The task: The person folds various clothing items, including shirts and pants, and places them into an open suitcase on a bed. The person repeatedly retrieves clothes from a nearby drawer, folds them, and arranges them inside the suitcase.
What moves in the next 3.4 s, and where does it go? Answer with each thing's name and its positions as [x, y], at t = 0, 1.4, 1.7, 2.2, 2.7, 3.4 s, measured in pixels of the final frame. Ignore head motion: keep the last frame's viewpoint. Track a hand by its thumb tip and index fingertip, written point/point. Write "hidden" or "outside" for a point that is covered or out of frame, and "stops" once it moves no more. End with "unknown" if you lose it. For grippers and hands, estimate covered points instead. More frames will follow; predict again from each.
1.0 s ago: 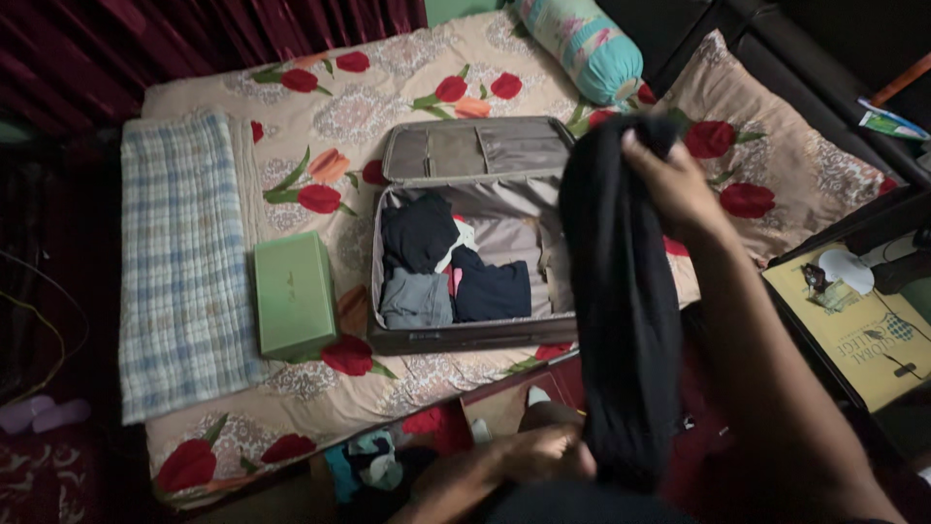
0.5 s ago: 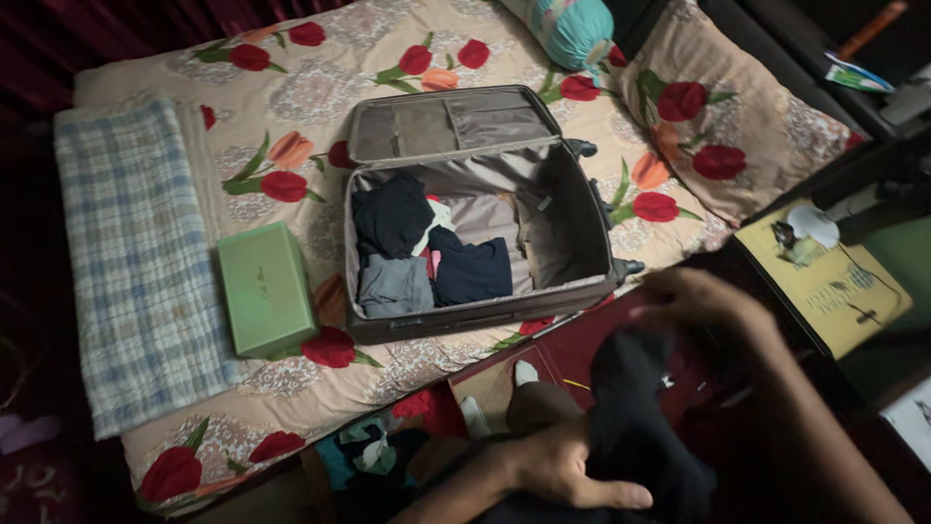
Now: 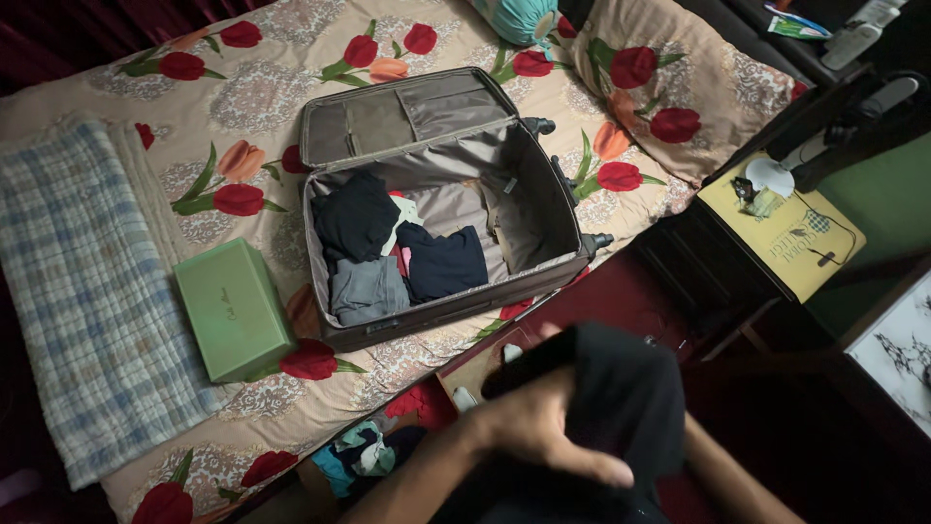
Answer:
black garment: [611, 400] [566, 394] [589, 352] [516, 200] [459, 185] [450, 187]
left hand: [609, 478]/[621, 373] [552, 431]/[540, 382] [565, 379]/[555, 359] [439, 224]/[448, 224] [442, 235]/[448, 241] [448, 195]/[414, 200]
right hand: [598, 337]/[548, 336] [580, 417]/[551, 393] [626, 378]/[569, 316] [535, 205]/[526, 190] [470, 178]/[467, 178] [463, 181]/[458, 165]

